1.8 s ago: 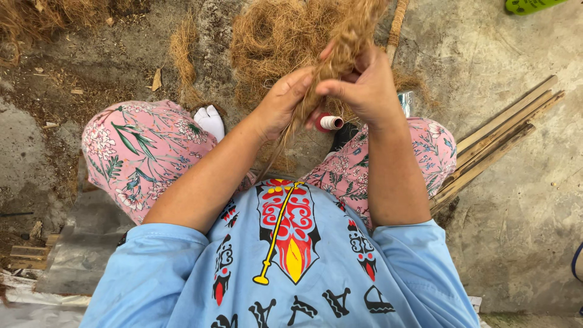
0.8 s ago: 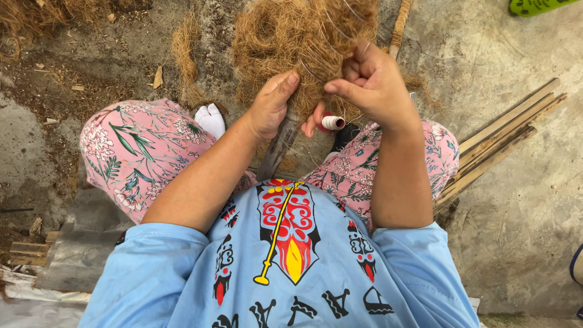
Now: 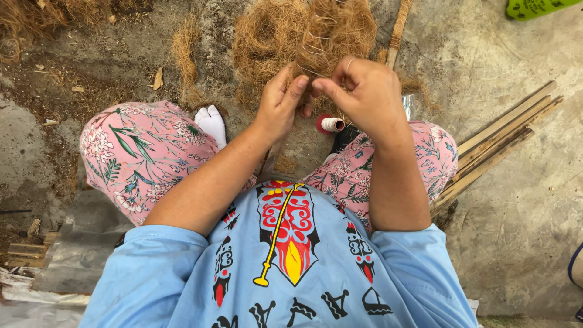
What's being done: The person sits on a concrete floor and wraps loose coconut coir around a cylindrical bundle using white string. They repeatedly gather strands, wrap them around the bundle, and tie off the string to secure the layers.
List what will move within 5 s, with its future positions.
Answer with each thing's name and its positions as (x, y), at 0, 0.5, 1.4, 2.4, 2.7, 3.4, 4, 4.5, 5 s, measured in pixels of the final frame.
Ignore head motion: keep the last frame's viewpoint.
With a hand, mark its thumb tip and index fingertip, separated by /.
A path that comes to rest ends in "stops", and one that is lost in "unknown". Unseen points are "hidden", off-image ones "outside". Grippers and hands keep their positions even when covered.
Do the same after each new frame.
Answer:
coir-wrapped pole: (317, 55) (322, 59) (312, 53) (327, 53) (375, 54) (430, 33) (428, 40) (420, 28) (403, 32)
white string: (312, 73) (322, 62) (312, 71) (323, 59) (350, 62) (421, 70) (422, 76) (413, 70) (407, 70)
clump of loose coir fibre: (255, 38) (255, 38) (255, 38) (255, 38) (255, 38) (254, 38) (255, 34) (258, 30) (261, 24)
left hand: (303, 77)/(314, 71) (287, 80)/(324, 99) (294, 72)/(309, 74) (309, 71)/(325, 83) (348, 102)/(349, 85) (243, 40)/(232, 30) (263, 48)/(251, 36) unknown
right hand: (319, 84)/(341, 84) (318, 99)/(324, 81) (321, 78)/(333, 90) (320, 75)/(321, 64) (370, 71)/(376, 49) (385, 80)/(396, 55) (383, 85)/(394, 65) (373, 81)/(385, 58) (365, 79)/(379, 53)

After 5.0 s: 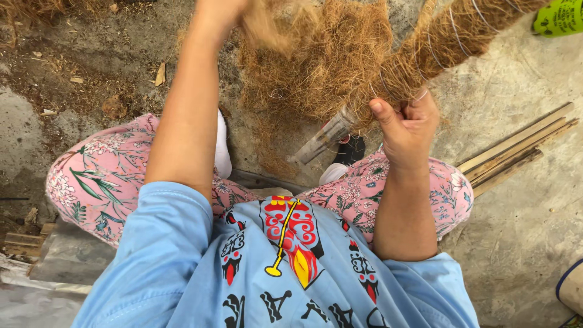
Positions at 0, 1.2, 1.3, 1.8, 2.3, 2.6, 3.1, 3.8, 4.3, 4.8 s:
coir-wrapped pole: (421, 56) (381, 71) (385, 71) (396, 69) (408, 74) (437, 77) (440, 94) (436, 87) (450, 98) (454, 98)
white string: (421, 97) (410, 86) (401, 91) (404, 98) (431, 96) (437, 111) (425, 106) (442, 113) (451, 125) (451, 125)
clump of loose coir fibre: (271, 26) (247, 63) (247, 63) (247, 63) (247, 63) (247, 63) (247, 63) (255, 49) (259, 49) (281, 37)
left hand: (260, 24)/(256, 10) (258, 119)/(256, 111) (260, 119)/(257, 111) (273, 145)/(271, 138) (276, 115)/(272, 115) (203, 60)/(196, 59) (213, 39)/(208, 36) (270, 50)/(255, 26) (250, 55)/(234, 39) (308, 59)/(292, 46)
right hand: (375, 102)/(393, 74) (361, 92)/(378, 59) (353, 99)/(372, 66) (359, 103)/(378, 73) (384, 101)/(399, 74) (393, 109)/(409, 88) (407, 117)/(431, 92) (395, 116)/(416, 93) (403, 129)/(425, 106) (403, 128)/(427, 106)

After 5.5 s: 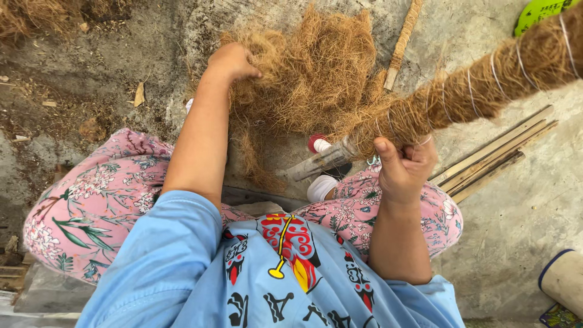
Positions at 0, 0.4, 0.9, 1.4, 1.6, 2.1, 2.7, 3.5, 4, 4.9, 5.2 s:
coir-wrapped pole: (442, 102) (429, 88) (386, 85) (349, 87) (346, 89) (336, 97) (341, 93) (361, 80) (364, 81) (353, 87) (360, 88)
white string: (424, 140) (408, 135) (389, 119) (363, 112) (369, 107) (363, 108) (365, 103) (388, 91) (382, 97) (374, 100) (384, 100)
clump of loose coir fibre: (260, 55) (269, 58) (285, 65) (301, 111) (292, 129) (304, 137) (282, 134) (324, 128) (326, 132) (316, 140) (311, 135)
right hand: (379, 140)/(397, 122) (364, 136)/(381, 112) (346, 122)/(363, 93) (325, 124)/(335, 91) (328, 121)/(338, 87) (327, 119)/(334, 85) (330, 115)/(339, 79) (345, 99)/(361, 67) (341, 104)/(357, 75) (338, 109)/(347, 77) (346, 108)/(358, 77)

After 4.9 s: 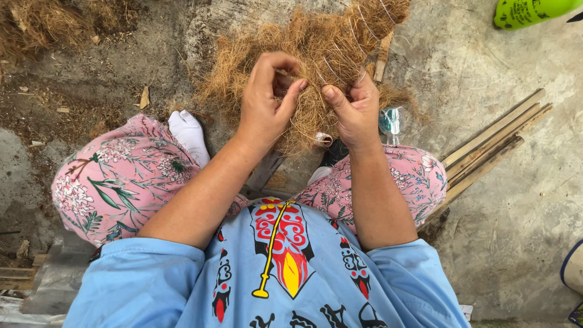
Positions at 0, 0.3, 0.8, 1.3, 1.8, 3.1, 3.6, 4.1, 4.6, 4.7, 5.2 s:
coir-wrapped pole: (339, 66) (346, 66) (343, 68) (347, 64) (372, 71) (425, 101) (420, 72) (380, 73) (382, 70) (378, 70) (364, 72)
white string: (360, 77) (369, 76) (362, 82) (341, 78) (363, 109) (406, 139) (383, 122) (358, 119) (365, 109) (364, 106) (372, 102)
clump of loose coir fibre: (305, 108) (300, 102) (309, 96) (313, 92) (319, 107) (356, 115) (340, 107) (329, 115) hidden hidden hidden
tuft of loose coir fibre: hidden hidden hidden (279, 53) (279, 53) (288, 72) (308, 26) (316, 77) (332, 87) (331, 85) (329, 99)
left hand: (302, 82)/(296, 65) (296, 82)/(310, 71) (323, 110)/(324, 82) (321, 112)/(307, 81) (296, 79)/(310, 77) (294, 77)/(294, 80) (300, 24)/(300, 26) (296, 64)/(317, 84) (329, 83)/(324, 59) (324, 79)/(320, 68) (326, 98)/(330, 99)
right hand: (327, 88)/(334, 60) (334, 86)/(344, 57) (328, 90)/(338, 63) (320, 107)/(349, 100) (338, 98)/(351, 73) (383, 120)/(400, 101) (362, 107)/(376, 83) (348, 106)/(357, 85) (346, 97)/(357, 73) (345, 95)/(356, 72) (342, 99)/(349, 73)

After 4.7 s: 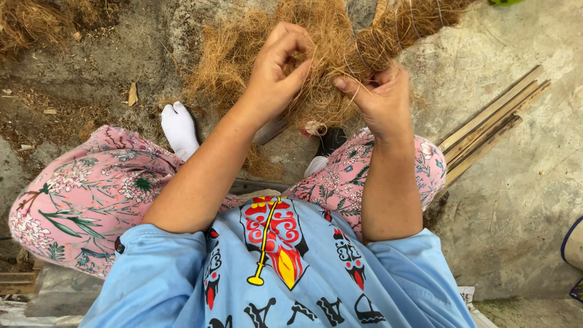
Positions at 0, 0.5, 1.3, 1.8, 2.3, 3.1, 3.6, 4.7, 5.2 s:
coir-wrapped pole: (369, 53) (354, 56) (346, 57) (346, 56) (346, 56) (344, 57) (341, 54) (353, 56) (347, 52)
white string: (356, 91) (364, 86) (343, 88) (346, 91) (347, 89) (337, 79) (346, 64) (336, 93) (325, 82)
tuft of loose coir fibre: (321, 71) (320, 85) (306, 84) (307, 87) (311, 94) (314, 83) (311, 80) (306, 102) (311, 88)
left hand: (313, 65)/(309, 53) (316, 84)/(321, 86) (287, 58)/(301, 52) (296, 58)/(304, 64) (301, 77)/(307, 66) (326, 97)/(324, 70) (322, 98)/(314, 67) (301, 66)/(315, 73) (324, 101)/(302, 45)
right hand: (336, 80)/(346, 56) (333, 85)/(340, 57) (325, 83)/(335, 58) (325, 88)/(333, 61) (324, 86)/(333, 57) (335, 85)/(352, 81) (320, 71)/(330, 57) (318, 84)/(328, 57) (317, 72)/(324, 53)

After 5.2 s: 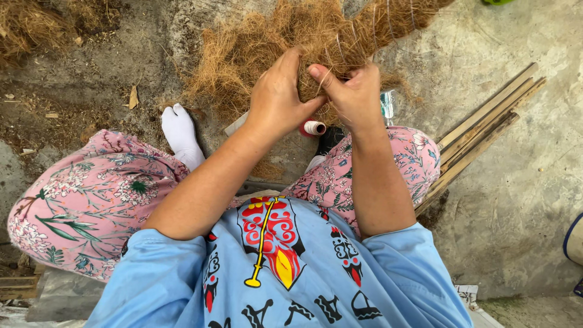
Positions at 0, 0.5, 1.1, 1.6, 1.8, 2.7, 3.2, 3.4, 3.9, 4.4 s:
coir-wrapped pole: (344, 50) (336, 54) (342, 56) (339, 59) (338, 60) (337, 63) (334, 58) (331, 55) (320, 55) (320, 57)
white string: (323, 80) (316, 85) (332, 86) (332, 96) (337, 99) (349, 92) (342, 79) (329, 82) (315, 76) (322, 79)
left hand: (323, 100)/(300, 45) (304, 99)/(295, 61) (314, 88)/(312, 66) (304, 95)/(319, 96) (294, 68)/(323, 78) (318, 86)/(328, 91) (320, 86)/(302, 72) (321, 85)/(298, 68) (315, 72)/(315, 72) (317, 90)/(312, 78)
right hand: (315, 70)/(322, 52) (309, 73)/(316, 51) (318, 73)/(329, 57) (317, 87)/(324, 61) (316, 93)/(324, 55) (318, 101)/(330, 66) (351, 84)/(359, 82) (332, 90)/(335, 91) (323, 90)/(332, 99) (330, 79)/(341, 85)

